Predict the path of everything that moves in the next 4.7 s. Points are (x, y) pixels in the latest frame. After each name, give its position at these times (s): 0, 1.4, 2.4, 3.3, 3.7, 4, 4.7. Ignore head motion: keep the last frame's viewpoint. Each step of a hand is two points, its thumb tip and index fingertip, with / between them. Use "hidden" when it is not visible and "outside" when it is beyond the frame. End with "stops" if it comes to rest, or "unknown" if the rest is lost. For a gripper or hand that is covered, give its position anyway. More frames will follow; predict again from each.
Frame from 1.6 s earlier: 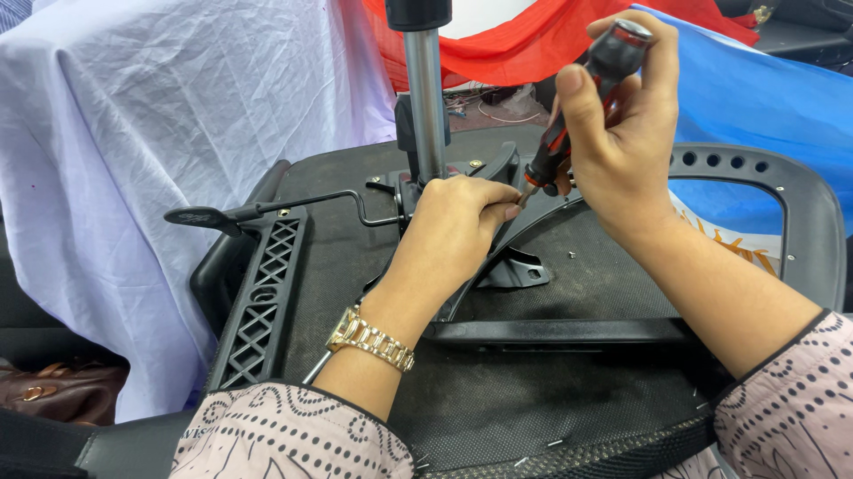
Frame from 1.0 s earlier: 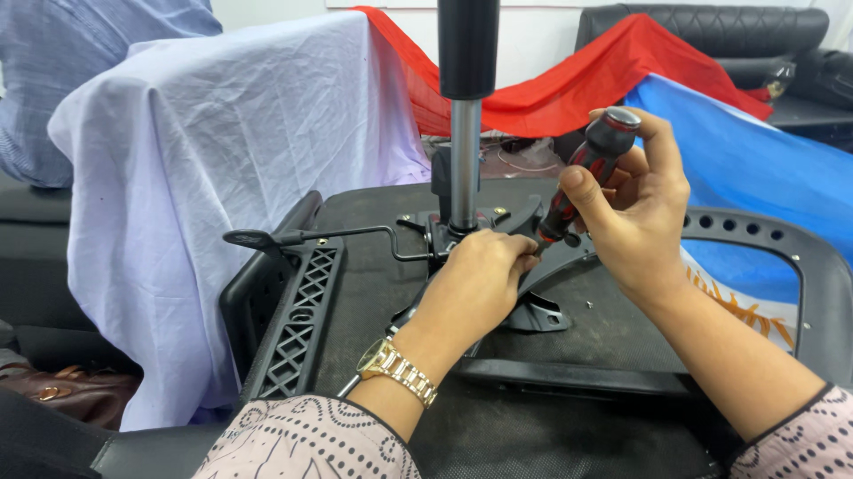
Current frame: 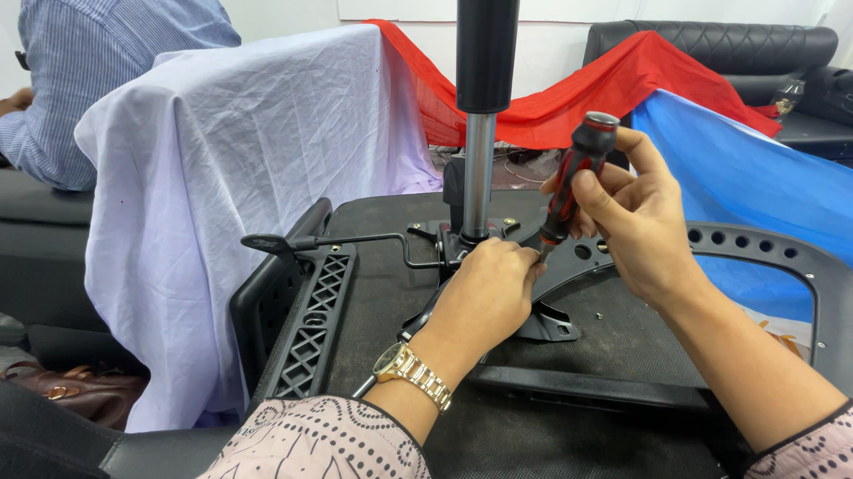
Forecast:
red and black screwdriver: (565, 197) (566, 200) (578, 214) (563, 223) (588, 226) (579, 221) (580, 218)
black plastic chair frame with holes: (580, 262) (580, 262) (581, 263) (559, 272) (573, 270) stops
left hand: (541, 269)/(529, 276) (544, 286)/(533, 273) (520, 259)/(488, 265) (511, 251)/(483, 256) (502, 268)/(504, 255) (489, 278)/(500, 262) (486, 280)/(497, 266)
right hand: (585, 176)/(585, 147) (568, 180)/(597, 115) (567, 202)/(614, 133) (570, 215)/(596, 140) (587, 201)/(629, 133) (586, 201)/(606, 133) (576, 197)/(604, 133)

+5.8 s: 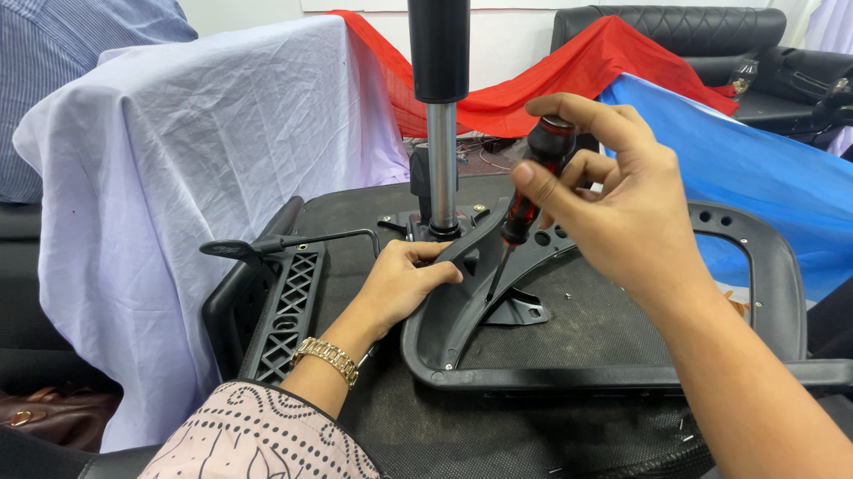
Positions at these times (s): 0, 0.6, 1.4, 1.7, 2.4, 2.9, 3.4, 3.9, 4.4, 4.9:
right hand: (521, 171)/(535, 113) (533, 174)/(541, 118) (541, 175)/(533, 118) (531, 172)/(536, 120) (527, 172)/(536, 103) (528, 176)/(545, 109) (525, 171)/(529, 104) (534, 169)/(537, 102) (539, 169)/(552, 102) (548, 182)/(552, 101)

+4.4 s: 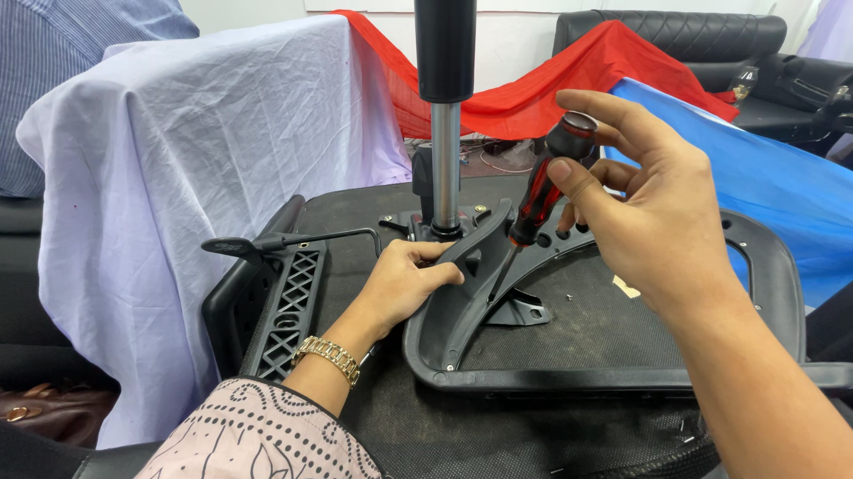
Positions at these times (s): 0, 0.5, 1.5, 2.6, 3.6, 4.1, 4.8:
red and black screwdriver: (538, 200) (542, 198) (544, 204) (547, 203) (555, 203) (568, 204) (603, 219)
right hand: (547, 170)/(561, 103) (556, 182)/(561, 102) (553, 177)/(568, 114) (556, 174)/(567, 113) (566, 181)/(584, 113) (587, 177)/(606, 113) (636, 188)/(662, 140)

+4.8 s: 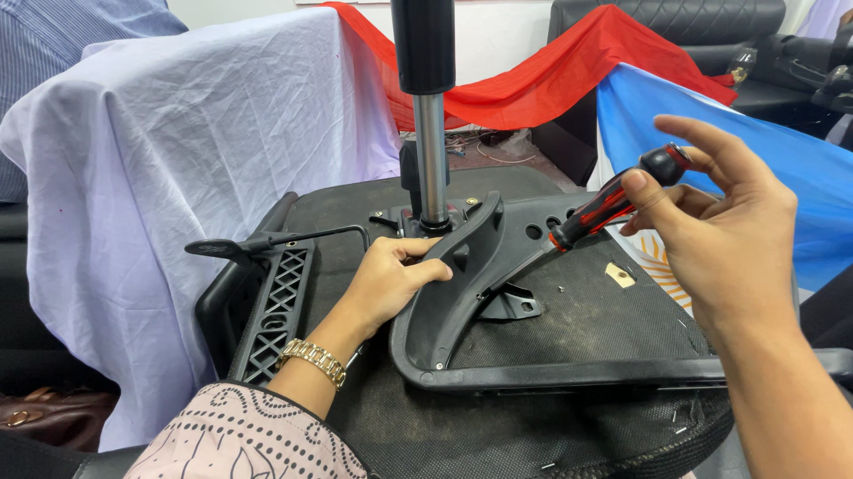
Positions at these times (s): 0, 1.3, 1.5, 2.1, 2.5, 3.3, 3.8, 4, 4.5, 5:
red and black screwdriver: (596, 213) (626, 220) (616, 221) (606, 222) (612, 226) (606, 229) (603, 220) (597, 219) (543, 204) (709, 193)
left hand: (447, 272)/(460, 255) (490, 259)/(499, 239) (516, 267)/(520, 253) (506, 277)/(515, 260) (507, 290)/(517, 271) (503, 289)/(516, 267) (503, 246)/(510, 222) (487, 247)/(484, 199) (469, 268)/(478, 220) (486, 316)/(475, 290)
right hand: (628, 180)/(654, 129) (690, 174)/(681, 175) (667, 177)/(666, 174) (653, 188)/(665, 169) (661, 184)/(677, 171) (647, 192)/(671, 173) (650, 206)/(698, 145) (637, 197)/(681, 134) (576, 188)/(602, 124) (788, 164)/(774, 165)

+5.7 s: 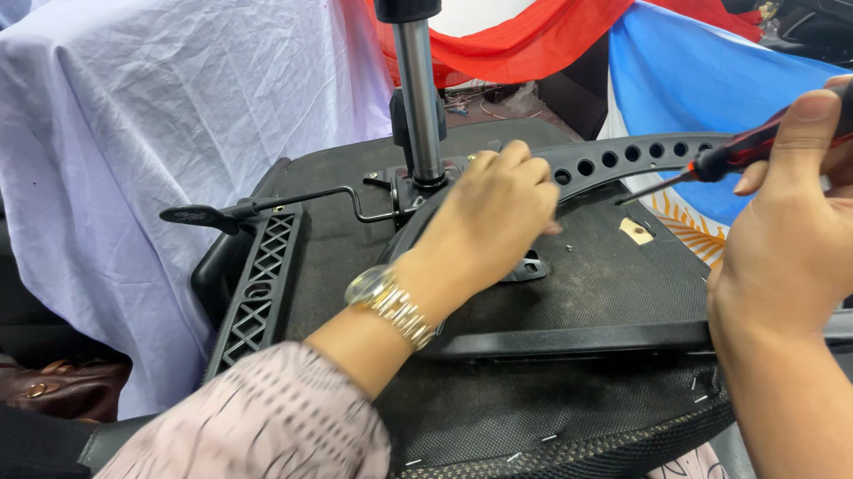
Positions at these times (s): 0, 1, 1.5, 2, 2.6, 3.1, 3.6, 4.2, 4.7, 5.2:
red and black screwdriver: (740, 152) (748, 154) (694, 128) (624, 116) (794, 107) outside outside (845, 437) outside (734, 261)
small silver screw: (569, 247) (579, 242) (584, 137) hidden hidden hidden hidden hidden hidden (829, 395)
left hand: (552, 234)/(531, 220) (569, 232)/(570, 236) (585, 138)/(591, 151) (552, 109)/(563, 125) (736, 23)/(781, 56) outside outside outside outside (655, 48)/(671, 44)
right hand: (811, 110)/(797, 104) (773, 121)/(850, 87) (697, 84)/(749, 28) (561, 128)/(570, 101) (777, 65)/(782, 54) outside (847, 437)/(849, 417) (815, 446)/(821, 432) outside unknown

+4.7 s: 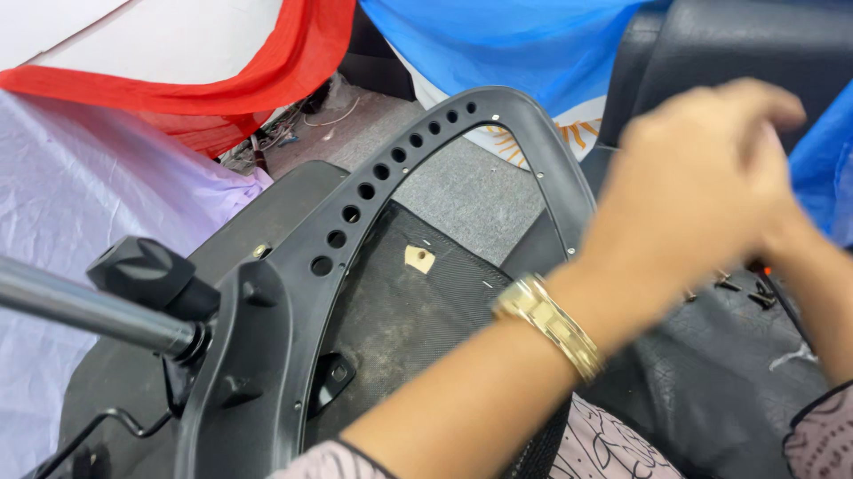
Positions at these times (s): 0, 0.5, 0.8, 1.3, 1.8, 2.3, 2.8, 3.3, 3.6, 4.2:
red and black screwdriver: (770, 277) (532, 237) (417, 218) (387, 183) (277, 260) (297, 278) (265, 303) (250, 325) (246, 331) (164, 351)
black plastic chair frame with holes: (329, 271) (329, 271) (329, 271) (329, 271) (302, 256) (309, 262) (297, 268) (296, 278) (293, 281) (364, 205)
left hand: (753, 147)/(756, 134) (343, 68)/(357, 57) (326, 110)/(342, 102) (209, 359)/(167, 321) (231, 383)/(238, 338) (234, 392)/(234, 338) (233, 390)/(232, 339) (232, 393)/(233, 339) (233, 394)/(233, 339) (231, 393)/(234, 348)

